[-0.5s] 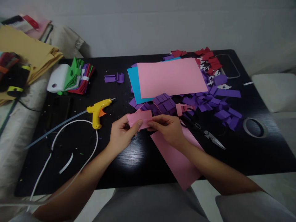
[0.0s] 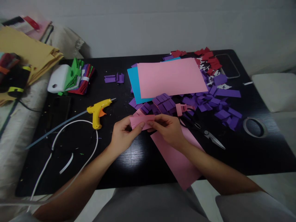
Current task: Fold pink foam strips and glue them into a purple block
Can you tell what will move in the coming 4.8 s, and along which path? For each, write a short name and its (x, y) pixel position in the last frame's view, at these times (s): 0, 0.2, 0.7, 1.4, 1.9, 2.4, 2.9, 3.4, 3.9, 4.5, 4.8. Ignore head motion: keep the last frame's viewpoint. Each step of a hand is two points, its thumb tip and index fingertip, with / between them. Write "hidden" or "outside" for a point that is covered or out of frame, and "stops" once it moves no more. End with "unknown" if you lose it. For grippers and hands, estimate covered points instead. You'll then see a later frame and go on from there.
small folded pink sheet: (142, 121) (142, 121) (145, 118) (148, 116) (146, 116) (146, 116) (147, 117) (149, 125) (146, 121) (145, 123) (145, 124)
left hand: (143, 124)/(142, 126) (144, 123)/(142, 125) (143, 120)/(139, 125) (139, 118)/(141, 115) (142, 122)/(140, 119) (142, 119)/(138, 119) (146, 125)/(141, 113) (145, 123)/(143, 120) (143, 121)/(139, 119) (142, 120)/(142, 120) (143, 122)/(142, 122)
right hand: (146, 123)/(148, 121) (146, 124)/(147, 121) (148, 120)/(150, 119) (151, 117)/(150, 115) (148, 124)/(151, 119) (147, 122)/(152, 119) (149, 120)/(155, 111) (146, 125)/(146, 115) (149, 121)/(149, 119) (148, 123)/(147, 120) (146, 124)/(147, 121)

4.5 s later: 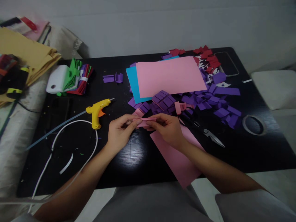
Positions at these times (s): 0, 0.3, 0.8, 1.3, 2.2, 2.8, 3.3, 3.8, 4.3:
left hand: (141, 120)/(141, 120) (142, 121)/(141, 121) (144, 123)/(143, 123) (141, 122)/(142, 123) (138, 119)/(139, 120) (140, 121)/(140, 123) (140, 120)/(140, 121) (137, 116)/(137, 115) (137, 115)/(136, 112)
right hand: (146, 122)/(146, 120) (145, 123)/(146, 121) (146, 122)/(146, 122) (146, 121)/(147, 122) (149, 117)/(149, 119) (148, 120)/(148, 119) (148, 118)/(148, 119) (151, 116)/(150, 118) (151, 115)/(149, 118)

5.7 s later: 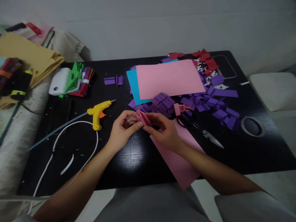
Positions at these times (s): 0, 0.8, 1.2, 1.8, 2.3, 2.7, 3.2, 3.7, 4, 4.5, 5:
small folded pink sheet: (144, 119) (142, 120) (142, 120) (141, 123) (146, 121) (145, 122) (147, 121) (149, 121) (149, 120) (151, 122) (151, 123)
left hand: (144, 123)/(139, 117) (144, 125)/(142, 115) (138, 120)/(139, 117) (140, 123)/(142, 124) (140, 128)/(139, 109) (147, 126)/(142, 129) (146, 126)/(141, 129) (143, 122)/(140, 124) (143, 121)/(141, 122) (144, 124)/(143, 123) (144, 125)/(142, 124)
right hand: (143, 129)/(144, 115) (142, 132)/(143, 118) (148, 125)/(146, 117) (151, 124)/(147, 119) (149, 120)/(154, 110) (146, 122)/(149, 117) (147, 121)/(151, 117) (146, 125)/(152, 115) (147, 124)/(151, 117) (148, 121)/(151, 116) (149, 118)/(151, 120)

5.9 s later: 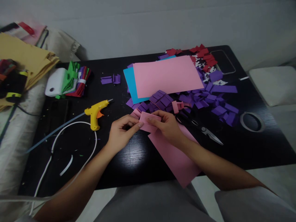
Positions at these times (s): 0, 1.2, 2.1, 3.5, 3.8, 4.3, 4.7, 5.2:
small folded pink sheet: (149, 122) (144, 120) (142, 122) (143, 122) (144, 121) (146, 117) (145, 120) (148, 117)
right hand: (145, 119)/(149, 119) (144, 122)/(148, 115) (144, 121)/(145, 115) (143, 125)/(150, 117) (143, 124)/(149, 117) (146, 119)/(152, 112) (144, 124)/(148, 116) (147, 121)/(151, 112)

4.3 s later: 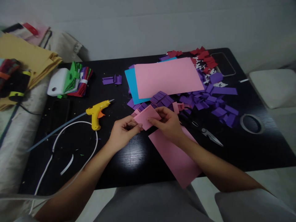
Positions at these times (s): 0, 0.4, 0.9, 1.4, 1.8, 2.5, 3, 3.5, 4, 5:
small folded pink sheet: (147, 117) (146, 120) (149, 118) (155, 143) (147, 138) stops
yellow hot glue gun: (97, 110) (97, 110) (97, 110) (97, 110) (93, 112) (91, 109) (112, 128) (122, 131) (122, 130) (114, 133)
left hand: (143, 125)/(140, 128) (144, 125)/(139, 128) (144, 124)/(138, 129) (120, 133)/(120, 134) (94, 120)/(90, 119) (94, 121)/(85, 116) (120, 135)/(119, 133) (127, 134)/(122, 138) (128, 134)/(117, 143) (119, 137)/(113, 142)
right hand: (147, 120)/(152, 113) (144, 124)/(148, 117) (148, 121)/(152, 113) (158, 142)/(151, 132) (150, 135)/(140, 131) (149, 147)/(142, 141) stops

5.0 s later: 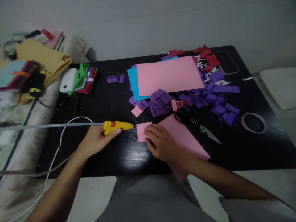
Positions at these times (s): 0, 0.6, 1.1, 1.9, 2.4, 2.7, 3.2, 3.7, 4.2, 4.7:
yellow hot glue gun: (115, 126) (124, 126) (121, 132) (121, 138) (117, 139) (108, 127) (100, 104) (104, 104) stops
folded purple piece: (133, 101) (133, 101) (133, 101) (133, 101) (133, 101) (133, 101) (133, 101) (134, 101) (136, 105) (133, 108)
left hand: (119, 130)/(114, 135) (128, 131)/(123, 135) (125, 137)/(122, 139) (124, 143)/(125, 143) (121, 144)/(121, 144) (113, 135)/(109, 134) (106, 108)/(99, 120) (131, 103)/(129, 102) (135, 108)/(134, 103) (134, 111)/(132, 106)
right hand: (147, 139)/(141, 136) (148, 134)/(144, 135) stops

